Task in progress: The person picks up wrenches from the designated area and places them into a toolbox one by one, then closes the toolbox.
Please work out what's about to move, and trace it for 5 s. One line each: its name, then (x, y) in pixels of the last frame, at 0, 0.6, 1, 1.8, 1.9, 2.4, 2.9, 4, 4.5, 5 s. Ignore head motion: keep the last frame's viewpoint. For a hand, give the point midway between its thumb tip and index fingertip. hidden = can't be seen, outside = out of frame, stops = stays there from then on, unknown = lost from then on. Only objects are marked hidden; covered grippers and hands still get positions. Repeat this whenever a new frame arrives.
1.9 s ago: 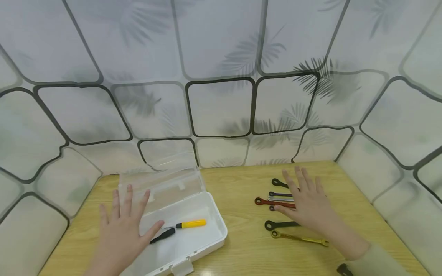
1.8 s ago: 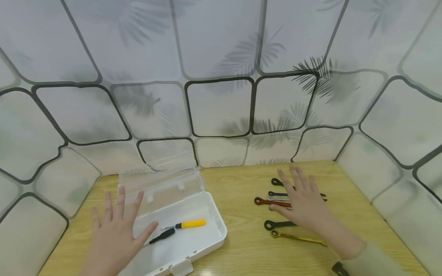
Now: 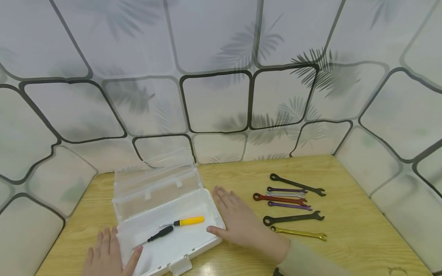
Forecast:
white plastic toolbox with clear lid: (166, 216) (165, 216) (166, 216) (176, 212) (177, 211) (184, 208) (192, 205) (197, 204) stops
left hand: (128, 235) (130, 238) (131, 238) (141, 231) (142, 231) (147, 225) (156, 220) (161, 221) stops
right hand: (210, 209) (207, 212) (208, 214) (215, 219) unknown

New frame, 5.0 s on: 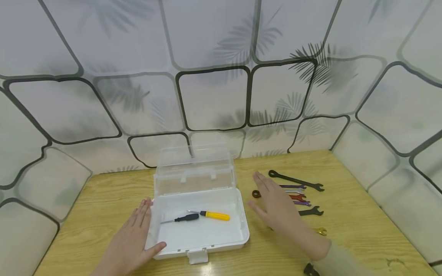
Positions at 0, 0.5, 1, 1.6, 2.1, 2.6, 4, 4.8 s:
black combination wrench: (296, 180) (296, 180) (296, 180) (296, 180) (294, 179) (295, 178) (293, 177) (283, 171)
right hand: (251, 187) (275, 171) (291, 167) (295, 172) (294, 177) (293, 179) (292, 179) (282, 173)

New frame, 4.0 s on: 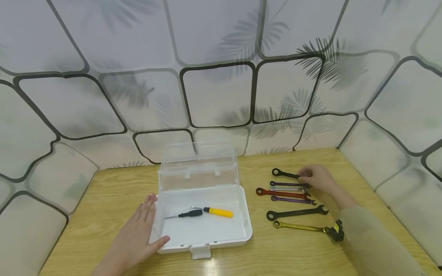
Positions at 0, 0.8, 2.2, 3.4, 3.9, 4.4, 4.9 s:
black combination wrench: (296, 176) (285, 170) (234, 177) (202, 189) (199, 192) stops
right hand: (297, 177) (287, 171) (241, 177) (208, 187) (202, 191) (201, 193) (199, 193)

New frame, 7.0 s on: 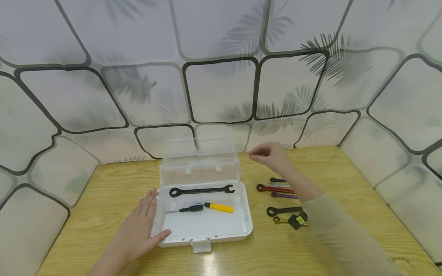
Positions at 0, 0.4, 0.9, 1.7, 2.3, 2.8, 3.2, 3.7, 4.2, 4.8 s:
small purple wrench: (279, 180) (279, 180) (279, 180) (279, 180) (289, 181) (289, 181) (289, 180) (288, 174) (275, 167) (256, 165)
right hand: (249, 156) (265, 157) (283, 165) (288, 176) (287, 180) (286, 181) (287, 181) (287, 174) (275, 168) (256, 167)

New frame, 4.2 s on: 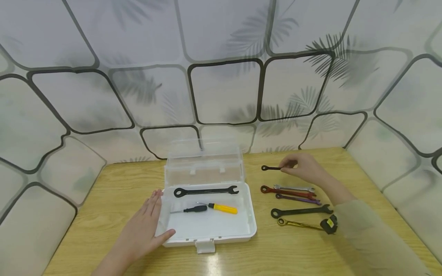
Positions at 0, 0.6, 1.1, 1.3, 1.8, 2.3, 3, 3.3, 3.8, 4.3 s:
small purple wrench: (280, 168) (259, 166) (239, 166) (230, 172) (213, 181) (209, 185) (208, 186) (209, 186) (212, 187) (212, 187)
right hand: (280, 169) (260, 168) (241, 168) (232, 172) (215, 181) (210, 186) (209, 186) (208, 185) (213, 182) (223, 178)

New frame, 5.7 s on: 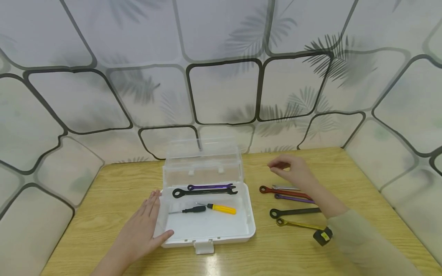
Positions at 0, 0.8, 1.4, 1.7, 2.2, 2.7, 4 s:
right hand: (269, 168) (289, 180) (293, 185) (293, 187) (291, 188) (290, 189) (290, 185)

